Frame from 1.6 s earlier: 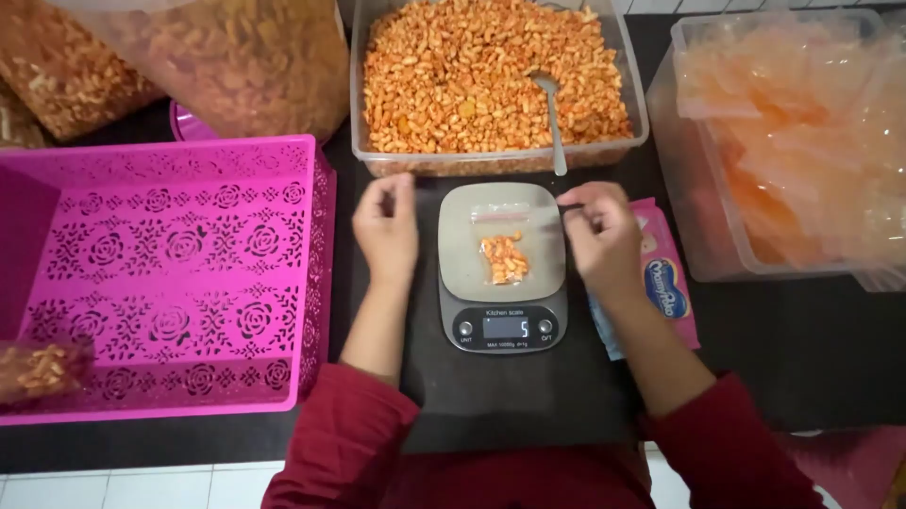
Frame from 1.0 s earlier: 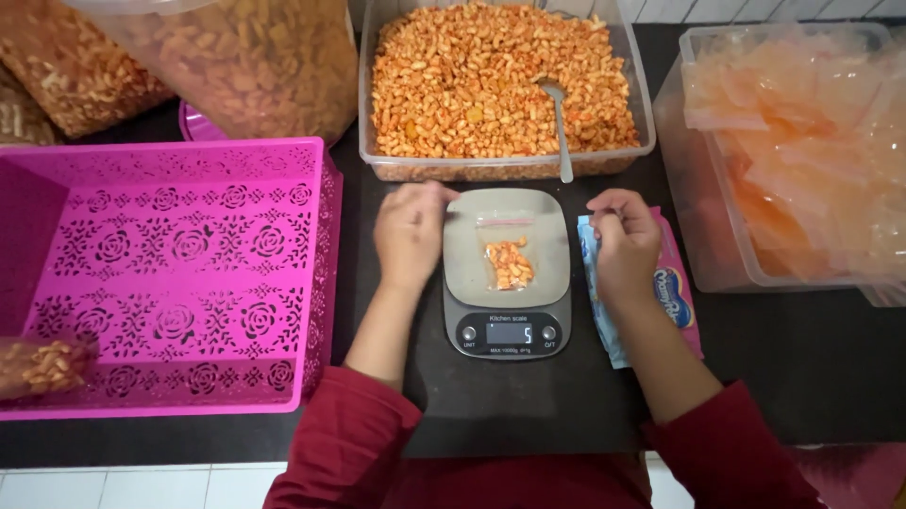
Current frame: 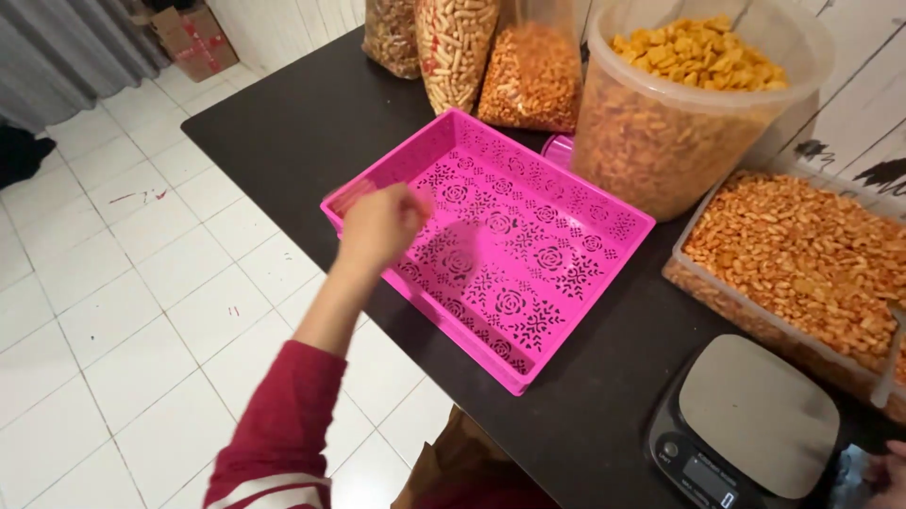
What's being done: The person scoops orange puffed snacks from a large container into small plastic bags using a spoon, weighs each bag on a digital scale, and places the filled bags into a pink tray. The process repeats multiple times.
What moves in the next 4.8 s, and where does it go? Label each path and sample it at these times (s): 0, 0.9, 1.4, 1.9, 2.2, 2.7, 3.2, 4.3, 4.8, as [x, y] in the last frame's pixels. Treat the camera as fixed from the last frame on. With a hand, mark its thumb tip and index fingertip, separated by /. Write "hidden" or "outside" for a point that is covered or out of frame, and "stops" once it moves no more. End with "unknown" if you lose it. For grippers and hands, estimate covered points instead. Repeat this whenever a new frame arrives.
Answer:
small clear plastic snack bag: [419, 211] [465, 221] hidden hidden hidden hidden hidden hidden hidden
small clear plastic snack bag: hidden hidden hidden hidden hidden outside outside [895, 237] [881, 239]
left hand: [405, 214]/[426, 218] [735, 277]/[740, 254] [764, 263]/[776, 259] [769, 265]/[776, 265] [774, 266]/[781, 266] [768, 269]/[784, 268] [784, 268]/[799, 259] [848, 243]/[852, 237] [858, 255]/[871, 223]
right hand: [891, 449]/[891, 436] [897, 469]/[895, 447] [889, 447]/[886, 433] outside outside outside outside outside outside

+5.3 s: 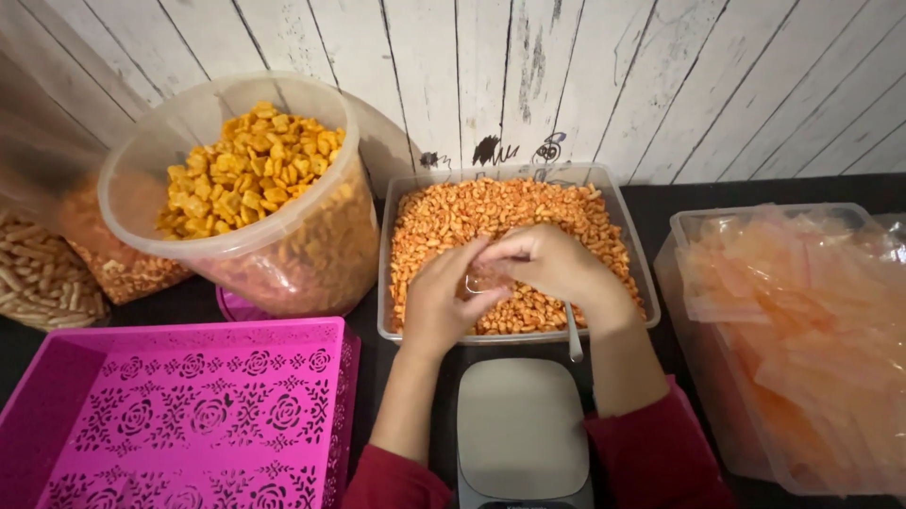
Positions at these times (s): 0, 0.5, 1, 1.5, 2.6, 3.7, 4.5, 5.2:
small clear plastic snack bag: [484, 276] [458, 261] [461, 261] [460, 262] [432, 257] [447, 260] stops
metal spoon: [572, 327] [569, 307] [574, 238] [537, 205] [572, 190] [553, 207] [592, 201] [565, 213]
left hand: [507, 298]/[489, 239] [482, 270]/[452, 226] [482, 272]/[451, 227] [485, 272]/[456, 227] [451, 248]/[424, 226] [481, 263]/[444, 230] [481, 264]/[438, 226] [480, 262]/[437, 226]
right hand: [497, 273]/[476, 266] [551, 294]/[551, 291] [561, 241]/[562, 231] [541, 198]/[535, 200] [586, 177]/[573, 183] [579, 192]/[561, 200] [604, 184]/[593, 200] [589, 198]/[572, 206]

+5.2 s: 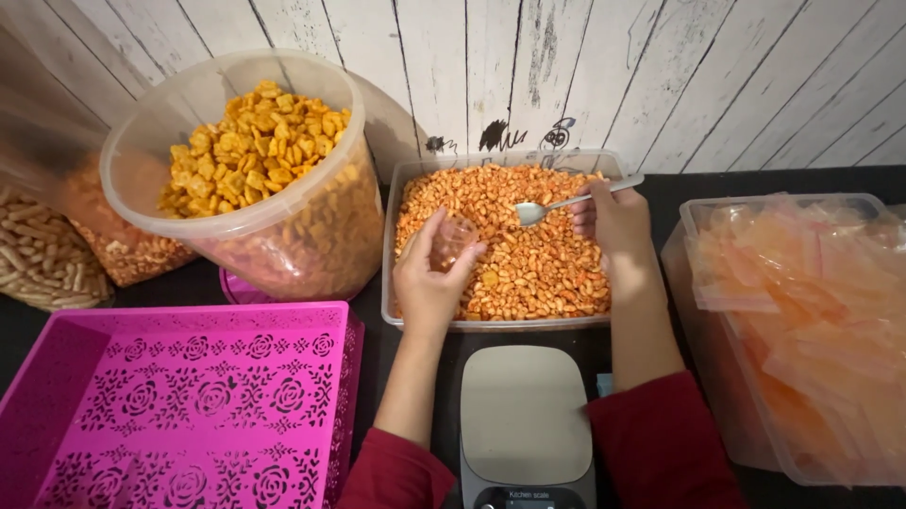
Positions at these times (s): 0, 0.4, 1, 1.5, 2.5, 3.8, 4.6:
metal spoon: [573, 199] [547, 189] [556, 200] [560, 201] [533, 196] [542, 208] [560, 196]
right hand: [598, 185]/[580, 193] [576, 164]/[555, 175] [575, 182]/[562, 191] [584, 184]/[566, 192] [558, 169]/[542, 187] [558, 194]/[543, 202] [588, 180]/[574, 186]

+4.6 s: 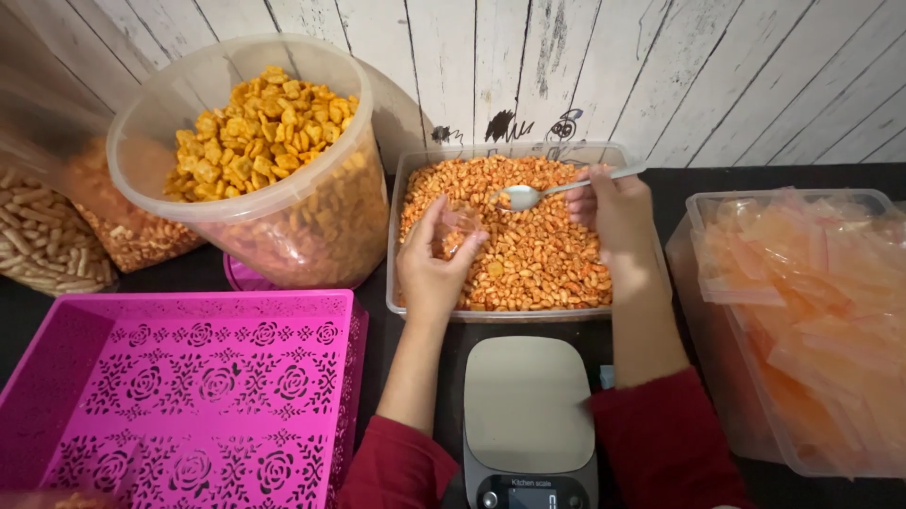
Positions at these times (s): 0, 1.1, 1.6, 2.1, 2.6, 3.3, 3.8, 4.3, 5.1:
small clear plastic snack bag: [457, 230] [476, 269] [542, 400] [532, 418] [531, 414] [528, 426] outside outside outside
metal spoon: [568, 187] [578, 272] [589, 281] stops
left hand: [487, 236]/[444, 195] [455, 226]/[476, 215] [563, 365]/[555, 343] [500, 380]/[491, 360] [440, 341]/[445, 334] [515, 386]/[508, 353] outside outside outside/[78, 506]
right hand: [597, 171]/[582, 177] [571, 285]/[573, 272] [564, 359]/[555, 344] [555, 381]/[552, 377] [590, 372]/[580, 356] [598, 365]/[593, 350] unknown

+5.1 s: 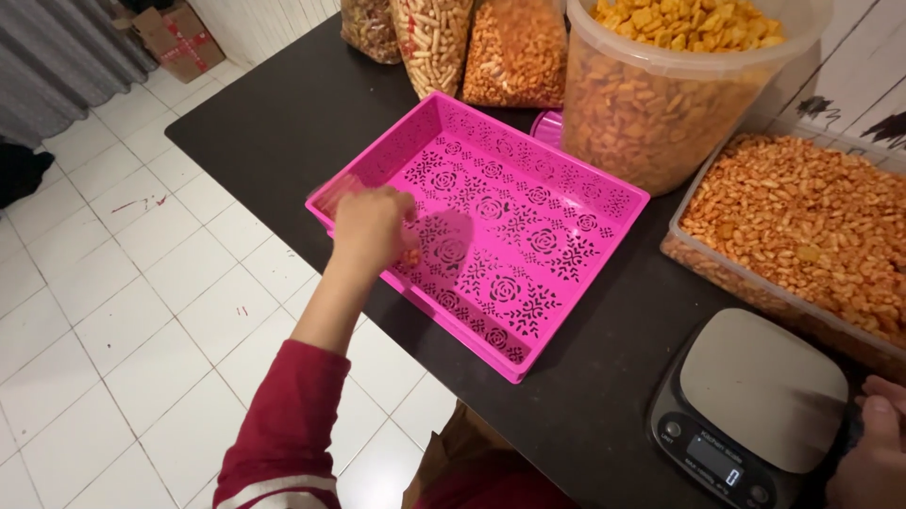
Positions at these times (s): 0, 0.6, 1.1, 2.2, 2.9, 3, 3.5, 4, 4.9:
small clear plastic snack bag: [406, 252] [430, 234] hidden hidden hidden hidden hidden hidden hidden
small clear plastic snack bag: hidden hidden hidden hidden outside outside outside [897, 191] [868, 215]
left hand: [405, 233]/[409, 221] [670, 304]/[650, 282] [759, 242]/[758, 242] [766, 239]/[764, 240] [764, 236]/[762, 238] [764, 235]/[764, 238] [874, 236]/[899, 238] [859, 205]/[845, 197] [824, 213]/[808, 202]
right hand: [880, 397]/[875, 381] [876, 406]/[872, 389] [874, 397]/[873, 383] outside outside outside outside outside outside/[897, 199]

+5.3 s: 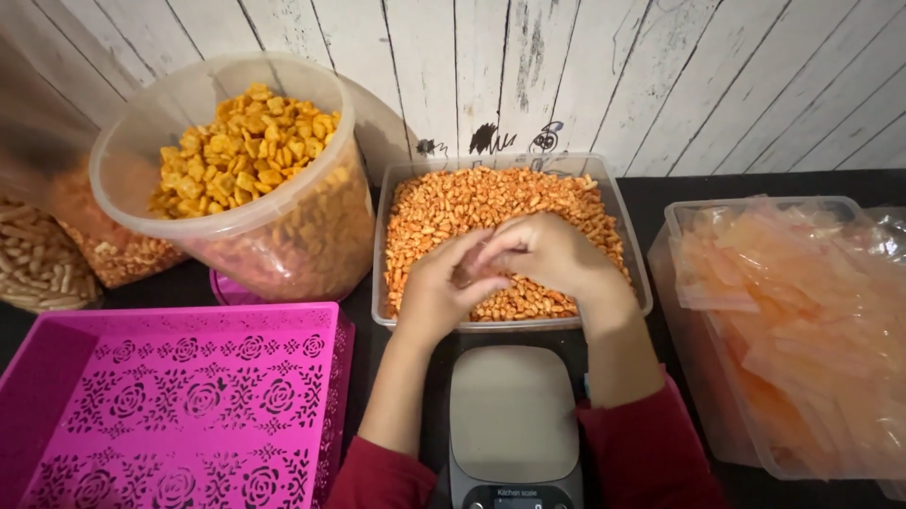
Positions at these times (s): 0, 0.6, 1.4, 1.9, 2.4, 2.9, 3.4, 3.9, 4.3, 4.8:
small clear plastic snack bag: [474, 269] [439, 252] [441, 253] [441, 253] [451, 251] [452, 249] [441, 245] [452, 248] [441, 247] [434, 243]
metal spoon: hidden [572, 291] [581, 194] [535, 215] [548, 195] [562, 193] [528, 214] [545, 194] [558, 188] [528, 212]
left hand: [504, 290]/[492, 231] [476, 253]/[445, 220] [476, 252]/[445, 221] [476, 253]/[443, 222] [485, 261]/[446, 222] [490, 263]/[445, 218] [473, 252]/[430, 213] [487, 262]/[445, 218] [477, 254]/[430, 212] [469, 249]/[424, 212]
right hand: [497, 262]/[476, 266] [551, 290]/[566, 278] [580, 169]/[576, 193] [556, 192]/[547, 205] [587, 168]/[577, 181] [589, 169]/[576, 184] [550, 198]/[540, 204] [582, 173]/[570, 183] [587, 173]/[575, 183] [549, 195]/[538, 204]

